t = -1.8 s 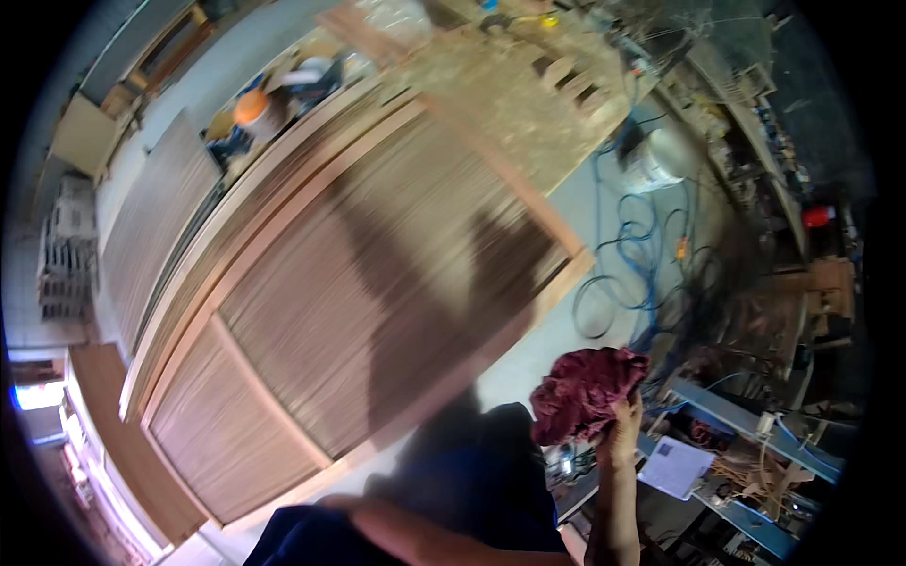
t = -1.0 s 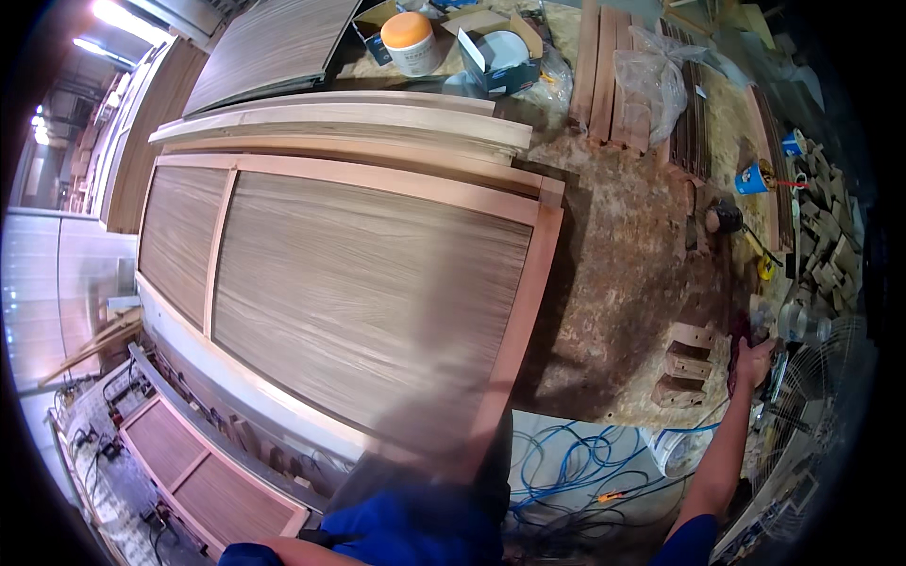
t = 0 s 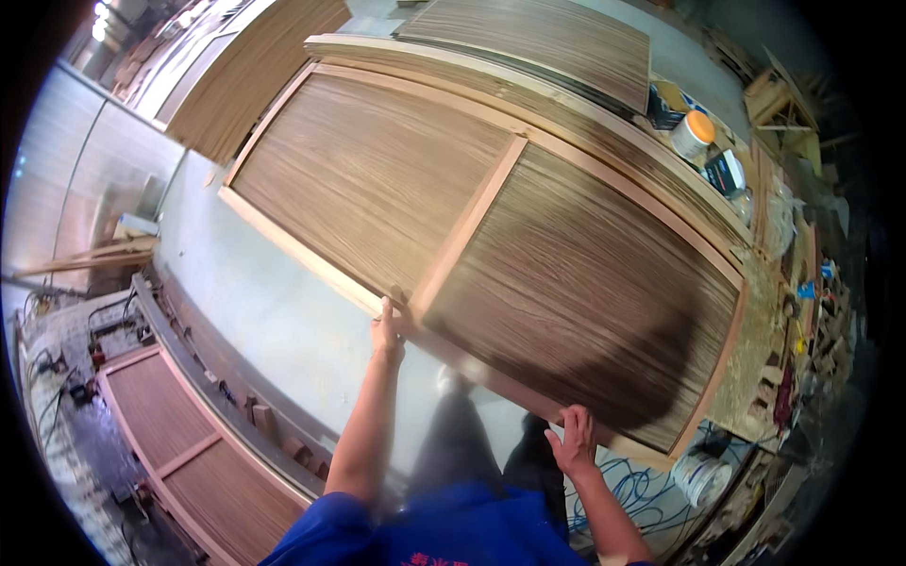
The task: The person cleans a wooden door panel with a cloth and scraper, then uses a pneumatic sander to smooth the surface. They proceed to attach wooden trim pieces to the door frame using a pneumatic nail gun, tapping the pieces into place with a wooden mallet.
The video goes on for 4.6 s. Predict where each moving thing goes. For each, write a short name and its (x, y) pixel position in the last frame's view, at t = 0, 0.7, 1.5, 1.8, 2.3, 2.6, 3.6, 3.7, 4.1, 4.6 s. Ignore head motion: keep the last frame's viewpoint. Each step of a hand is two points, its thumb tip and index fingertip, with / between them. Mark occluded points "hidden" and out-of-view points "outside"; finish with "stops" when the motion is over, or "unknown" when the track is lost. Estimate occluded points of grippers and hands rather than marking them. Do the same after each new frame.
framed wooden door panel: (488, 248) (460, 260) (430, 167) (456, 197) (457, 256) (450, 266) (536, 290) stops
left hand: (387, 298)/(392, 307) (283, 297)/(306, 317) (386, 154)/(400, 153) (343, 197)/(370, 197) (269, 296)/(291, 294) (272, 305)/(294, 303) (282, 293)/(290, 306) (312, 280)/(306, 286) (583, 310)/(598, 282) (694, 308)/(696, 280)
right hand: (548, 434)/(562, 415) (620, 503)/(645, 471) unknown

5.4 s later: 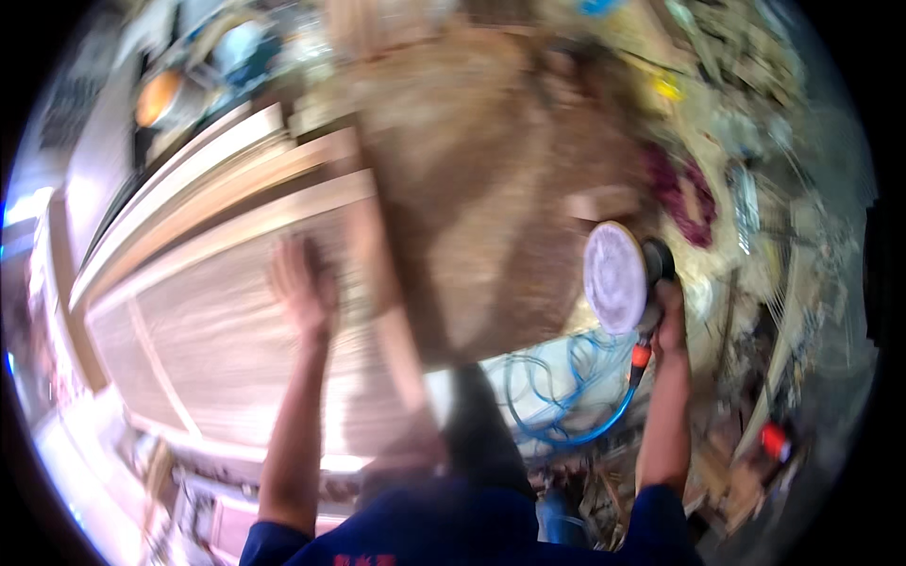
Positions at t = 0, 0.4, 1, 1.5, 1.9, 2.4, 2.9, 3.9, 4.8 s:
pneumatic orbital sander: (627, 276) (462, 255) (364, 205) (371, 167) (373, 158) (357, 178) (365, 164) (365, 230) (374, 236)
left hand: (327, 269)/(300, 236) (300, 244)/(267, 218) (300, 246)/(267, 220) (301, 244)/(267, 219) (300, 243)/(266, 217) (301, 244)/(267, 218) (299, 244)/(265, 218) (296, 242)/(263, 217) (273, 200)/(259, 177)
right hand: (658, 290)/(643, 256) (472, 270)/(473, 219) (370, 211)/(350, 184) (377, 187)/(357, 162) (370, 175)/(358, 152) (362, 190)/(347, 170) (360, 176)/(345, 155) (373, 238)/(355, 219) (383, 252)/(369, 223)

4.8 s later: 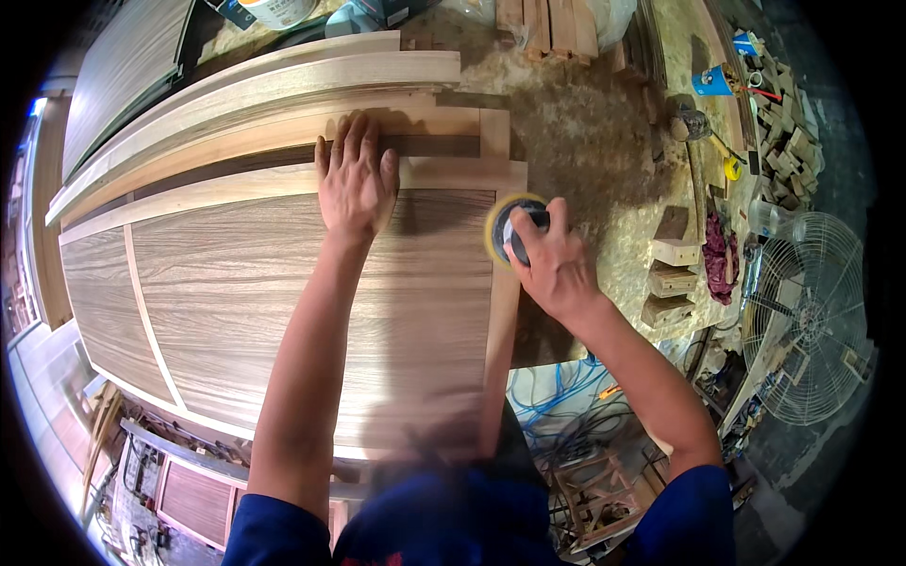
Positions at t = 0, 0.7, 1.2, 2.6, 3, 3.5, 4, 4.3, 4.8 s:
pneumatic orbital sander: (520, 231) (512, 176) (517, 163) (507, 306) (490, 478) (465, 478) (229, 426) (199, 423) (119, 390)
left hand: (387, 151)/(369, 118) (386, 149)/(370, 117) (384, 148)/(367, 115) (383, 134)/(362, 98) (379, 338)/(363, 304) (328, 478)/(304, 468) (291, 479)/(283, 470) (240, 469)/(238, 462) (153, 418)/(157, 412)
right hand: (514, 247)/(516, 216) (511, 181)/(509, 154) (515, 168)/(512, 140) (511, 314)/(507, 291) (490, 484)/(480, 480) (466, 483)/(456, 476) (241, 433)/(220, 424) (208, 431)/(191, 417) (127, 398)/(114, 385)

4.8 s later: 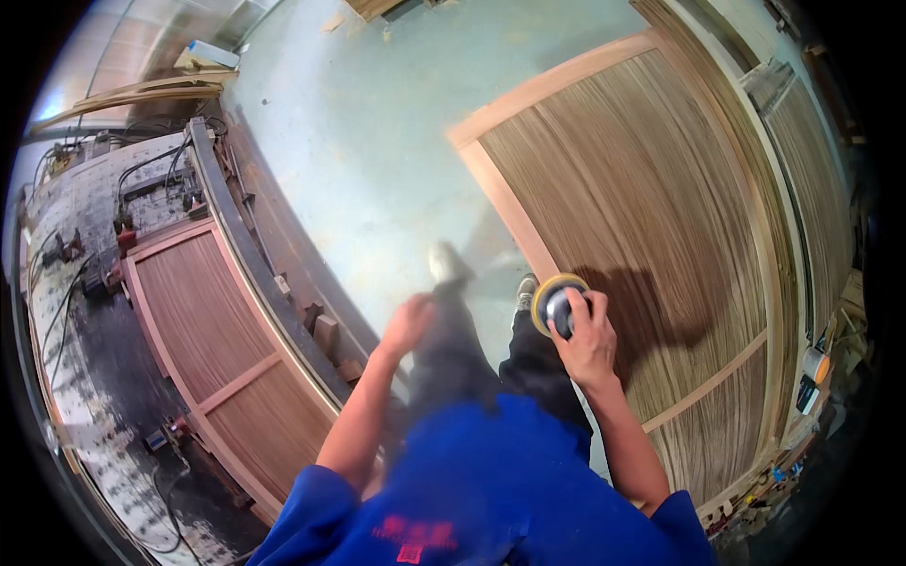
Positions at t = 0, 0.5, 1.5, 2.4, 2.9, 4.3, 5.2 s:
pneumatic orbital sander: (561, 307) (548, 205) outside (638, 39) (640, 42) (614, 51) (629, 45)
left hand: (431, 309)/(429, 298) (406, 141)/(410, 143) (688, 1)/(693, 8) (698, 167)/(723, 189) stops
right hand: (557, 329)/(570, 296) (535, 224)/(567, 193) outside (628, 21)/(646, 41) (632, 26)/(646, 47) (611, 37)/(619, 52) (623, 31)/(635, 49)

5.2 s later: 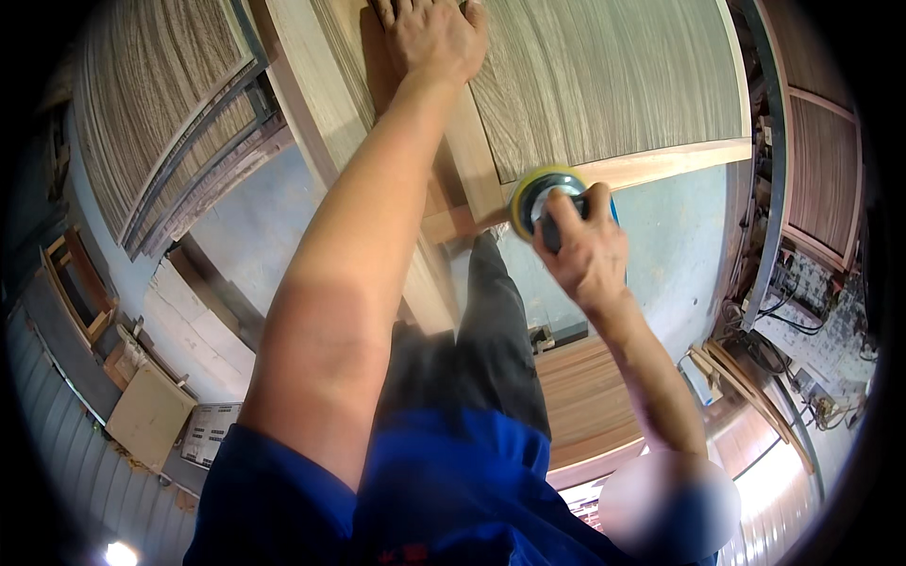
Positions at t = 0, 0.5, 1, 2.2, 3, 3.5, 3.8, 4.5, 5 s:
pneumatic orbital sander: (551, 207) (526, 226) (625, 192) (530, 211) (526, 214) (519, 213) (600, 194) (538, 214) (520, 218)
right hand: (539, 235)/(548, 199) (517, 256)/(518, 219) (612, 208)/(628, 185) (526, 250)/(527, 212) (527, 248)/(529, 213) (514, 250)/(517, 214) (594, 211)/(605, 189) (540, 242)/(542, 209) (520, 252)/(522, 222)

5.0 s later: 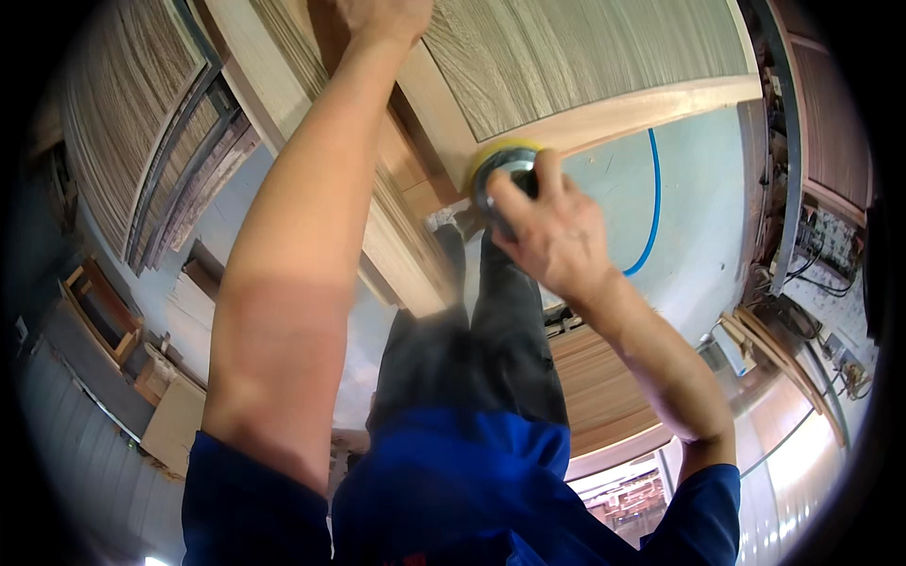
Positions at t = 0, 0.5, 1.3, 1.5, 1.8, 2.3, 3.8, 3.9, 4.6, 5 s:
pneumatic orbital sander: (507, 178) (612, 259) (511, 181) (534, 158) (717, 114) (769, 197) hidden hidden hidden hidden
left hand: outside (511, 153)/(511, 72) (457, 28)/outside (453, 36)/outside (446, 41)/outside (470, 40)/(418, 4) unknown
right hand: (513, 218)/(508, 182) (611, 269)/(635, 245) (514, 221)/(524, 177) (526, 191)/(543, 147) (715, 128)/(735, 111) (769, 204)/(776, 178) unknown

